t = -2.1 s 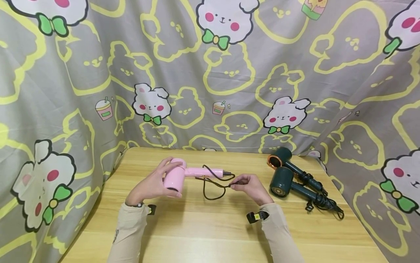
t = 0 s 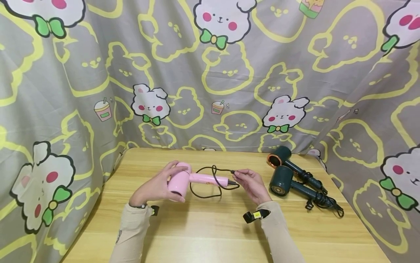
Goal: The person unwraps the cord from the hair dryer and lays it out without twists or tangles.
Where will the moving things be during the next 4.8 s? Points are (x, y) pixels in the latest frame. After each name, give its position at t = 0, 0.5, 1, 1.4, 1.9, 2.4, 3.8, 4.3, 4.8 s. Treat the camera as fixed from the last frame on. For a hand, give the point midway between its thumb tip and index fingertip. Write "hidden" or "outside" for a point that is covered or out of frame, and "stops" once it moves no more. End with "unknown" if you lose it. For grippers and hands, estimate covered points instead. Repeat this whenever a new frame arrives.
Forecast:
pink hair dryer with black cord: (189, 178) (190, 179) (191, 182) (192, 182) (187, 177) (180, 169) (173, 172) stops
left hand: (187, 187) (188, 188) (190, 190) (190, 190) (185, 184) (177, 177) (169, 178) stops
right hand: (237, 174) (243, 170) (248, 165) (251, 166) (241, 187) (238, 198) (182, 246) (224, 235) (264, 227)

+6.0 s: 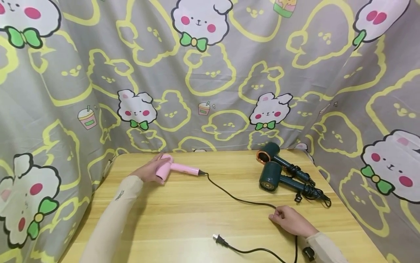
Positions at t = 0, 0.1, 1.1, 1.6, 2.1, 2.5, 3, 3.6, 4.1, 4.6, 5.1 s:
dark green hair dryer with black cord: (280, 179) (280, 179) (280, 179) (280, 179) (276, 178) (268, 180) (259, 174) (237, 162) (217, 159) (199, 164) (193, 169)
left hand: (166, 172) (165, 172) (220, 146) (243, 158) (265, 168) (260, 169) (249, 164) (222, 156) (200, 157) (188, 168) (183, 169)
right hand: (273, 222) (273, 221) (328, 179) (340, 190) (322, 191) (307, 193) (300, 184) (281, 165) (256, 160) (239, 163) (233, 164)

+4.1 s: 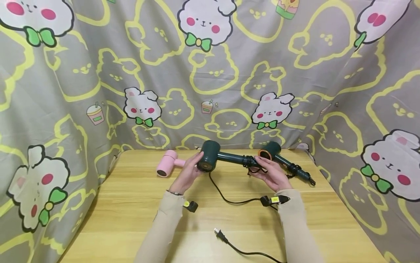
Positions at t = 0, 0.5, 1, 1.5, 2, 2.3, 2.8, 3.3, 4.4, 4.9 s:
dark green hair dryer with black cord: (219, 156) (201, 161) (196, 165) (191, 171) (190, 171) (189, 172) (186, 170) (186, 170) (178, 168) (179, 169)
left hand: (203, 153) (191, 164) (186, 165) (187, 174) (188, 177) (187, 177) (182, 176) (182, 176) (174, 173) (175, 174)
right hand: (257, 157) (241, 160) (234, 161) (228, 165) (226, 165) (227, 163) (233, 167) (235, 173) stops

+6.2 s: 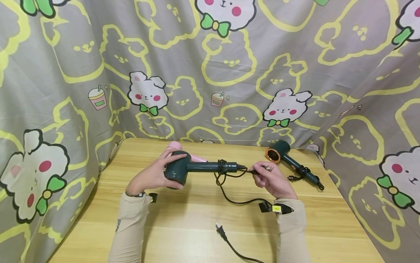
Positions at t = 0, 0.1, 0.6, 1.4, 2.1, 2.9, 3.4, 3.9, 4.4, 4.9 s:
right hand: (253, 170) (252, 172) (243, 184) (244, 179) (250, 167) (259, 157) (260, 157) (249, 174) (242, 186) (241, 186)

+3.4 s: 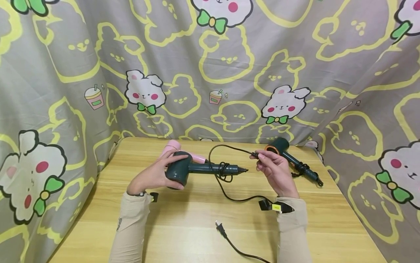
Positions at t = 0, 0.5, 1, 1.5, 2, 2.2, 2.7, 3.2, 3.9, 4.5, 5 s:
right hand: (258, 154) (247, 172) (240, 184) (239, 184) (240, 178) (241, 178) (245, 174) (253, 164) (259, 157) (264, 152) (257, 160)

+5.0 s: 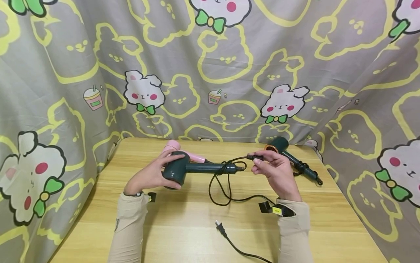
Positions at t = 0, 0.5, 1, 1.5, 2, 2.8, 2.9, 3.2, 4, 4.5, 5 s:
right hand: (256, 159) (250, 163) (247, 178) (247, 173) (256, 160) (250, 162) (248, 164) (243, 174) (239, 183) (239, 178) (248, 164)

